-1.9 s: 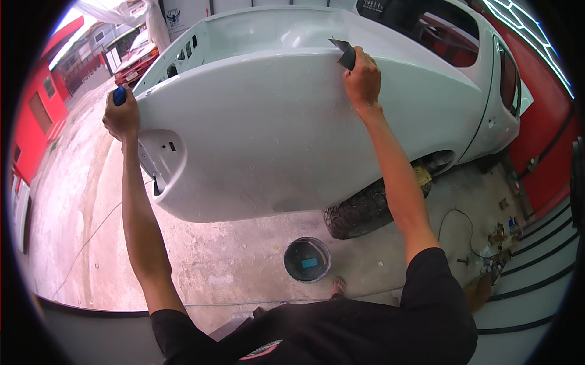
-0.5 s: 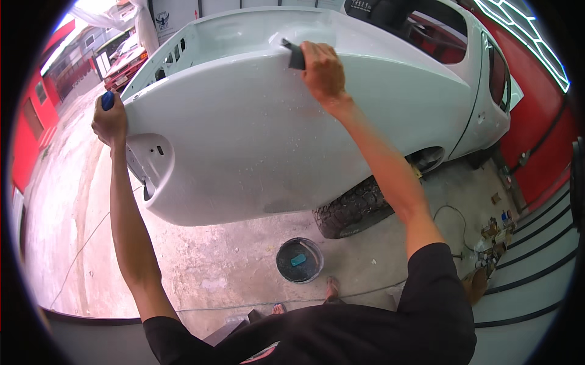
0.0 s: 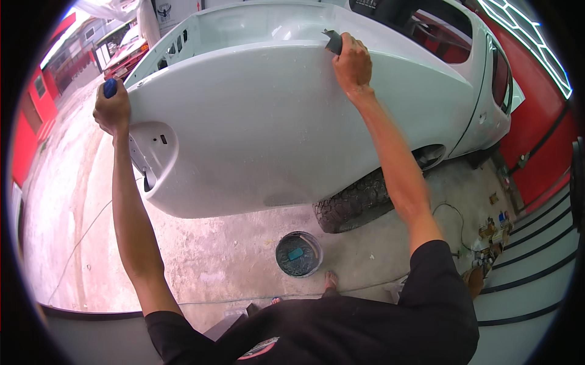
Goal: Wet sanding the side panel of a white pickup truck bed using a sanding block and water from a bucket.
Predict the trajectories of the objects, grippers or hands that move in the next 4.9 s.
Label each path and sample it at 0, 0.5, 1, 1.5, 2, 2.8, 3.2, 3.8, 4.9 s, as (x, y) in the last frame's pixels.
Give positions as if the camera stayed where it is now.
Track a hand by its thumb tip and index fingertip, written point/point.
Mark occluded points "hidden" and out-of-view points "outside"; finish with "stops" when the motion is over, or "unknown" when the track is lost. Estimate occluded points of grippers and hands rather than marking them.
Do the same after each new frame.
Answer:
dark gray sandpaper sheet: (334, 42) (301, 40) (245, 50) (222, 49) (221, 52) (326, 40) (282, 55) (304, 45) (244, 80)
right hand: (330, 50)/(330, 40) (309, 50)/(310, 41) (263, 55)/(263, 47) (242, 52)/(241, 45) (242, 54)/(242, 46) (328, 52)/(325, 38) (284, 66)/(286, 38) (296, 64)/(304, 35) (254, 99)/(264, 59)

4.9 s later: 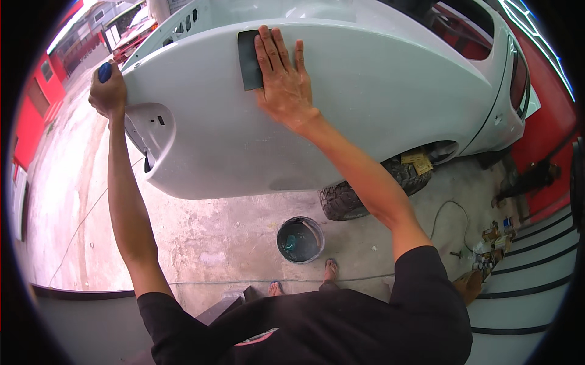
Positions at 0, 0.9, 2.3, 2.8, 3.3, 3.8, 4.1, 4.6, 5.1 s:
dark gray sandpaper sheet: (250, 59) (274, 61) (239, 70) (206, 73) (218, 78) (247, 89) (213, 70) (220, 60) (263, 51)
right hand: (260, 79)/(273, 38) (270, 82)/(286, 45) (235, 92)/(255, 50) (219, 97)/(229, 53) (225, 104)/(232, 59) (240, 110)/(251, 68) (222, 89)/(236, 46) (227, 83)/(236, 40) (263, 70)/(279, 31)

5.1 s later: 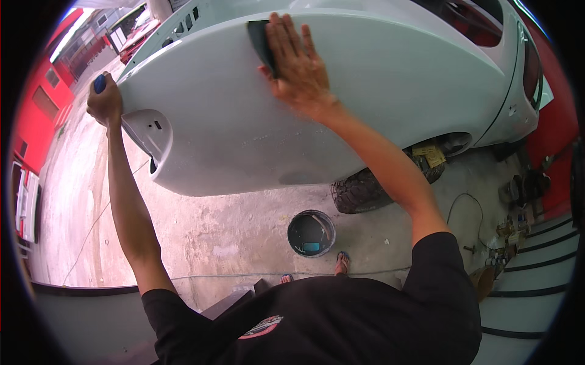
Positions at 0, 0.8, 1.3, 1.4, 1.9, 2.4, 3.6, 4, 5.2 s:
dark gray sandpaper sheet: (261, 46) (243, 50) (299, 38) (341, 20) (298, 49) (394, 26) (349, 21) (332, 23) (305, 37)
blue cloth: (100, 84) (112, 75) (96, 91) (104, 85) outside (164, 18) (203, 7) (191, 13) (175, 19)
left hand: (108, 72)/(103, 78) (117, 66)/(111, 72) (105, 78)/(100, 85) (113, 73)/(104, 79) outside (196, 6)/(188, 12) (204, 8)/(193, 14) (199, 11)/(191, 18) (188, 13)/(177, 22)
right hand: (262, 65)/(275, 23) (245, 63)/(275, 30) (289, 51)/(310, 18) (326, 31)/(347, 10) (289, 63)/(317, 32) (331, 23)/(369, 16) (328, 33)/(360, 15) (299, 46)/(333, 23) (286, 49)/(322, 32)

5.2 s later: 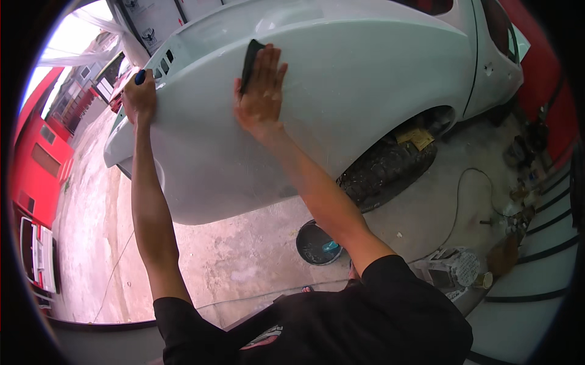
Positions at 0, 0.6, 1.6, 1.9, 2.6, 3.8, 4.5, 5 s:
dark gray sandpaper sheet: (250, 64) (330, 32) (265, 84) (269, 82) (305, 58) (286, 47) (211, 82) (299, 31)
blue cloth: (140, 78) (134, 79) (137, 77) (142, 72) (149, 68) (140, 77) (141, 75) (135, 78)
right hand: (236, 80)/(264, 54) (297, 51)/(328, 33) (263, 93)/(291, 68) (268, 87)/(299, 63) (289, 69)/(320, 48) (269, 61)/(297, 34) (210, 91)/(230, 55) (272, 46)/(300, 23)

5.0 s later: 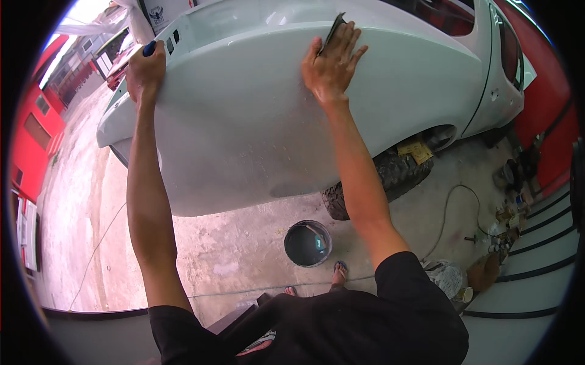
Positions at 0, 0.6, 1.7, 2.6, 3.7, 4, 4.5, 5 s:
dark gray sandpaper sheet: (333, 32) (259, 63) (261, 79) (311, 193) (305, 246) (289, 256) hidden hidden
blue cloth: (149, 48) (158, 44) (153, 46) (323, 212) (323, 240) (309, 242) (326, 246) (318, 250)
left hand: (162, 43)/(153, 52) (168, 41)/(161, 49) (163, 42)/(155, 48) (333, 219)/(321, 209) (298, 238)/(311, 237) (287, 251)/(294, 247) (319, 255)/(319, 257) (316, 253)/(321, 251)
right hand: (303, 41)/(335, 24) (255, 73)/(281, 44) (262, 82)/(294, 54) (322, 195)/(299, 205) (307, 233)/(309, 241) (298, 234)/(302, 244) (319, 248)/(321, 243) (306, 251)/(311, 249)

